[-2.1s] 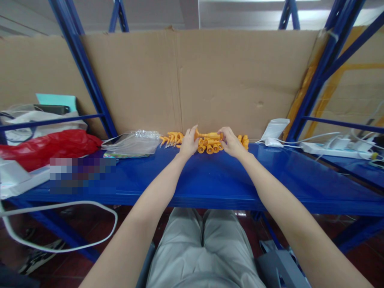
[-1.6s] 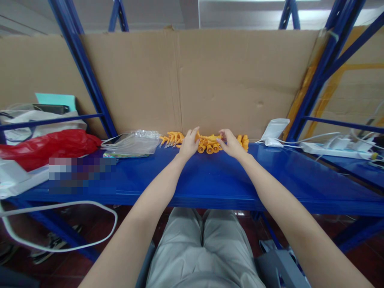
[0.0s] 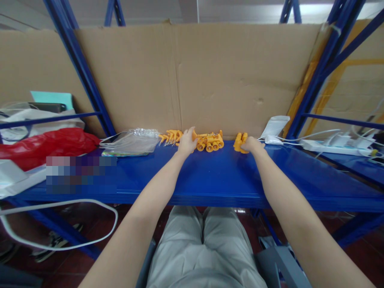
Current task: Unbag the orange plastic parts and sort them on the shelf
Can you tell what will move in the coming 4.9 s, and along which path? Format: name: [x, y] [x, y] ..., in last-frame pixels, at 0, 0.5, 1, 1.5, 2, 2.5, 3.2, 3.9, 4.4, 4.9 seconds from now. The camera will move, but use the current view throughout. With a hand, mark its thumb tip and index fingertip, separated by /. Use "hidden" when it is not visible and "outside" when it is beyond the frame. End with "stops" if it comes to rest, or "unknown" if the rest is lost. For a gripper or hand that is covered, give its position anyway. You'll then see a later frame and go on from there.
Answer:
left hand: [195, 138]/[195, 127] [195, 138]/[196, 127] [196, 140]/[199, 128] [202, 142]/[208, 130] [206, 137]/[209, 134] [219, 149]/[218, 148] [211, 136]/[210, 139] [184, 141]/[184, 140] stops
right hand: [240, 146]/[243, 142] [246, 144]/[248, 142] [248, 143]/[250, 139] [213, 140]/[216, 147] [210, 144]/[214, 146] [214, 139]/[218, 140] [214, 141]/[213, 138] [213, 154]/[207, 147] stops

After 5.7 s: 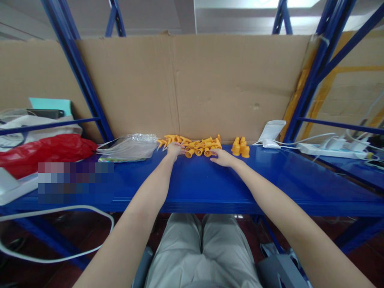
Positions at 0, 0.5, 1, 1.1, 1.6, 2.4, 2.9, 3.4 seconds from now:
left hand: [185, 146]/[182, 142] [184, 146]/[185, 141] [192, 150]/[198, 143] [192, 149]/[198, 144] [194, 148]/[196, 142] [206, 154]/[211, 147] [188, 147]/[183, 145] unknown

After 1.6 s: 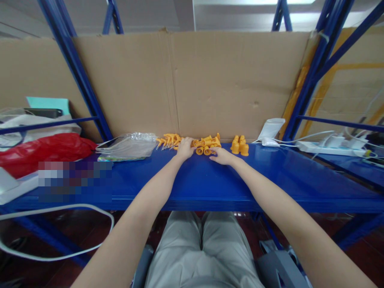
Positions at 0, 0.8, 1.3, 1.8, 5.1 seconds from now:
left hand: [193, 146]/[195, 141] [206, 153]/[210, 146] [188, 146]/[183, 143] unknown

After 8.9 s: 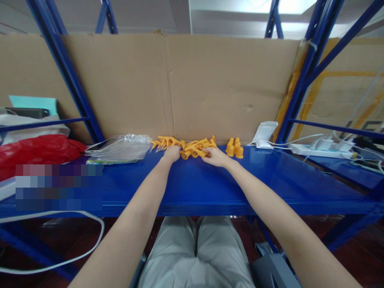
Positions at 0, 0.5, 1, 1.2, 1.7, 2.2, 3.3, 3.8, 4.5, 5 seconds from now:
left hand: [178, 152]/[181, 150] [174, 145]/[174, 143] unknown

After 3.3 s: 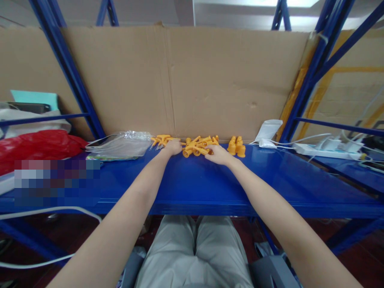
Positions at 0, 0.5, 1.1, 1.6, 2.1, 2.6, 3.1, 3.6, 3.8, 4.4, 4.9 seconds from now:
orange plastic cone nozzle: [203, 151] [203, 151] [205, 152] [206, 152] [205, 152] [206, 145] [204, 144] stops
left hand: [181, 146]/[181, 147] [183, 146]/[186, 145] [185, 151]/[192, 147] [189, 144]/[192, 144] [187, 136]/[191, 134] [193, 146]/[196, 139] [187, 146]/[189, 141] stops
right hand: [204, 155]/[201, 150] [204, 155]/[201, 150] [206, 155]/[202, 150] [206, 156]/[203, 152] [207, 156]/[204, 154] [208, 146]/[203, 141] [205, 147]/[202, 138] [205, 146]/[203, 140] [206, 148]/[203, 141] stops

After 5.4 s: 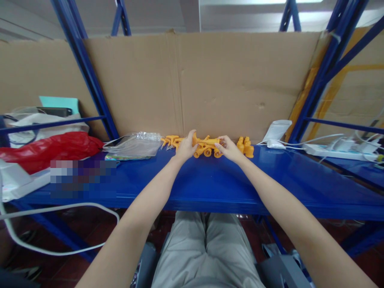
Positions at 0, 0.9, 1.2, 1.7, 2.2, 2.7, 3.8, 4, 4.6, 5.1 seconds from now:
orange plastic cone nozzle: [213, 142] [212, 142] [213, 142] [219, 138] [239, 131] [244, 132] [240, 146] [240, 147] hidden hidden
left hand: [196, 144]/[195, 131] [196, 144]/[196, 132] [195, 144]/[196, 132] [193, 143]/[191, 132] [194, 144]/[193, 133] [195, 144]/[194, 132] [195, 145]/[195, 133] [196, 145]/[195, 133] [198, 148]/[202, 135] [201, 147]/[206, 136]
right hand: [214, 143]/[215, 140] [215, 142]/[216, 137] [214, 143]/[215, 138] [224, 143]/[218, 135] [236, 135]/[240, 129] [235, 134]/[239, 125] [236, 150]/[236, 142] [239, 153]/[236, 144] [217, 141]/[219, 150] [209, 154]/[214, 156]

